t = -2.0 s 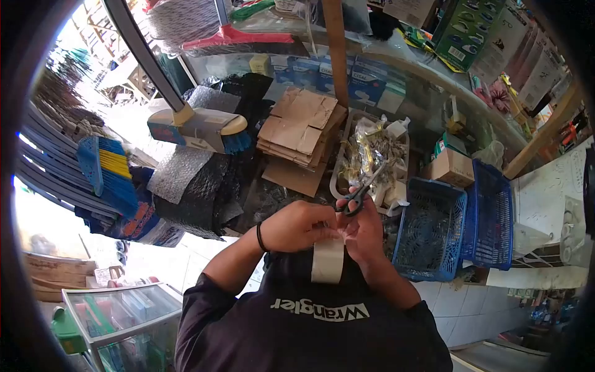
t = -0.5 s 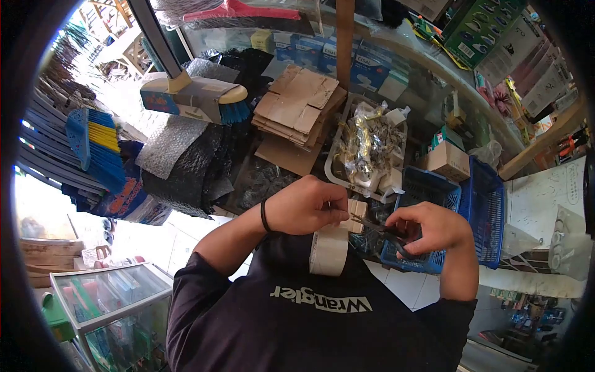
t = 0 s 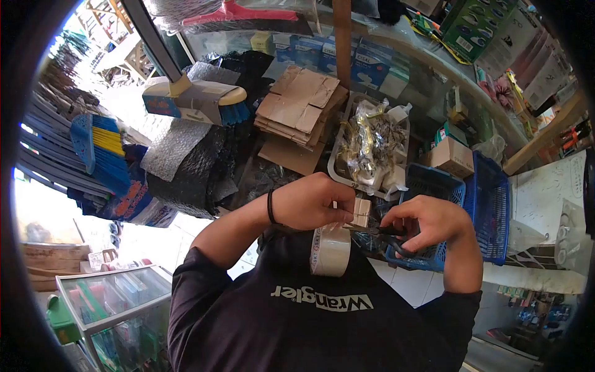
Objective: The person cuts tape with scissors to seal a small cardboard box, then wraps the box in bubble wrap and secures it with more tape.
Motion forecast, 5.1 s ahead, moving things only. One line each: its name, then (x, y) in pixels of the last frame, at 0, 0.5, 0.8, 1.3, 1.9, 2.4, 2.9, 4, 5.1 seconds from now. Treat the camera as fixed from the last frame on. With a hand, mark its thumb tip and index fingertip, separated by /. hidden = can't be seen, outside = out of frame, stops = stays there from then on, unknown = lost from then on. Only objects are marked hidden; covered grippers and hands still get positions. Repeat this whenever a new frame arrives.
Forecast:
black-handled scissors: (379, 232) (379, 231) (379, 229) (377, 228) (377, 225) (376, 228) (374, 229) (368, 225) (358, 222)
right hand: (405, 252)/(386, 225) (403, 251)/(384, 224) (405, 247)/(384, 222) (401, 248)/(382, 222) (402, 239)/(383, 218) (401, 242)/(384, 223) (394, 246)/(377, 222) (391, 240)/(370, 218) (384, 229)/(365, 213)

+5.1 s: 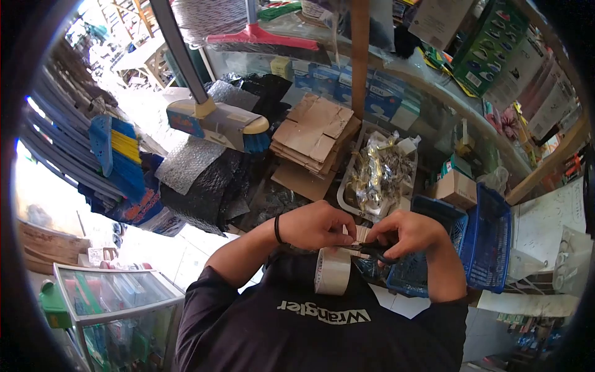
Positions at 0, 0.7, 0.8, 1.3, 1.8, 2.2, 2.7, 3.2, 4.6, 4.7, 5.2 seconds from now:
black-handled scissors: (363, 250) (355, 254) (354, 255) (368, 246) (333, 244) (299, 230) (299, 229) (302, 227) (293, 212) stops
roll of clear packing tape: (333, 272) (318, 283) (317, 284) (317, 287) (303, 275) (274, 260) (250, 260) (252, 266) (285, 231) (290, 222) (294, 224)
left hand: (351, 241)/(352, 238) (332, 249)/(333, 248) (331, 248)/(332, 250) (319, 245)/(328, 252) (295, 233)/(310, 239) (264, 215)/(287, 221) (240, 219)/(264, 224) (239, 226)/(265, 228) (244, 216)/(251, 215) (241, 220)/(246, 216) (285, 242)/(268, 211)
right hand: (386, 258)/(370, 243) (380, 263)/(361, 247) (382, 265)/(361, 249) (389, 261)/(375, 246) (340, 262)/(340, 248) (298, 249)/(306, 237) (295, 236)/(302, 228) (297, 235)/(305, 230) (274, 247)/(283, 241) (279, 239)/(284, 237) (305, 240)/(299, 249)

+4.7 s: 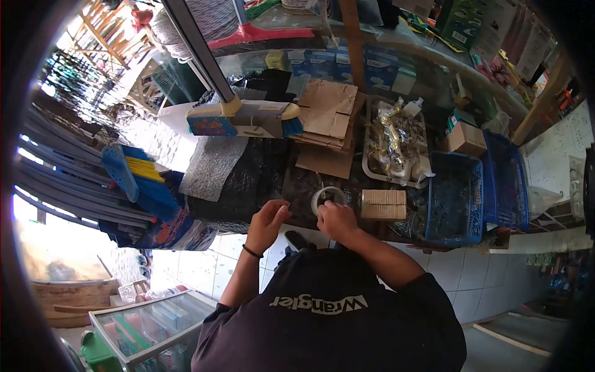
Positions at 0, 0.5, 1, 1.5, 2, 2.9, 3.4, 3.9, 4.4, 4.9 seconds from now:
left hand: (284, 208)/(287, 203) (332, 217)/(313, 191) (376, 233)/(372, 201) (383, 220)/(383, 201) (366, 220)/(367, 206) (380, 224)/(381, 189) (380, 224)/(386, 189) (389, 223)/(393, 195) stops
right hand: (320, 219)/(324, 216) (348, 212)/(344, 222) (376, 229)/(370, 230) (415, 213)/(411, 214) (417, 210)/(413, 211) (413, 199)/(411, 201) (418, 196)/(416, 198) (413, 200)/(411, 203) stops

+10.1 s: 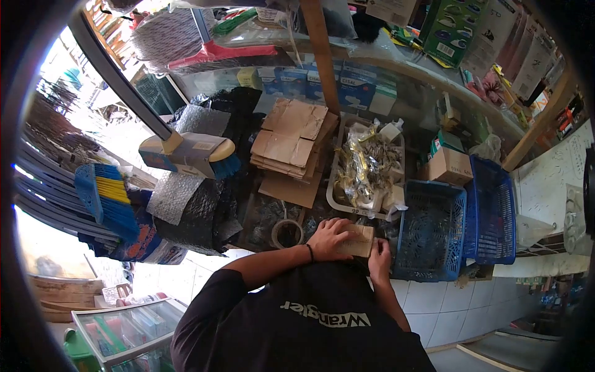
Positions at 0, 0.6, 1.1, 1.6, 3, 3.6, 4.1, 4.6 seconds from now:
left hand: (348, 258)/(356, 234) (349, 258)/(357, 233) (349, 257)/(356, 234) (349, 258)/(356, 234) (348, 246)/(351, 228) (328, 235)/(324, 222) (323, 233)/(320, 228) (324, 233)/(322, 226)

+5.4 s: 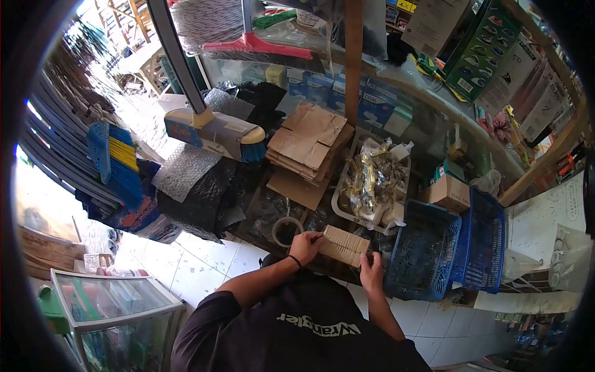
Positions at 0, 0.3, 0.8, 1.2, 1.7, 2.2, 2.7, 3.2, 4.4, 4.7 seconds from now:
small corrugated cardboard box: (344, 246) (344, 245) (343, 246) (343, 246) (344, 246) (343, 255) (356, 248) (341, 240) (336, 233) (333, 231)
left hand: (323, 239)/(322, 234) (323, 237)/(320, 236) (324, 237)/(320, 235) (325, 251)/(323, 238) (325, 242)/(322, 234) (320, 231)/(322, 242) (336, 267)/(335, 228) (319, 246)/(329, 218) (313, 244)/(316, 220) (311, 243)/(313, 218)
right hand: (362, 255)/(367, 256) (363, 255)/(367, 256) (363, 255)/(368, 257) (361, 259)/(368, 257) (365, 260)/(368, 260) (378, 256)/(370, 255) (380, 256)/(384, 246) (366, 258)/(373, 251) (356, 252)/(358, 241) (353, 247)/(354, 237)

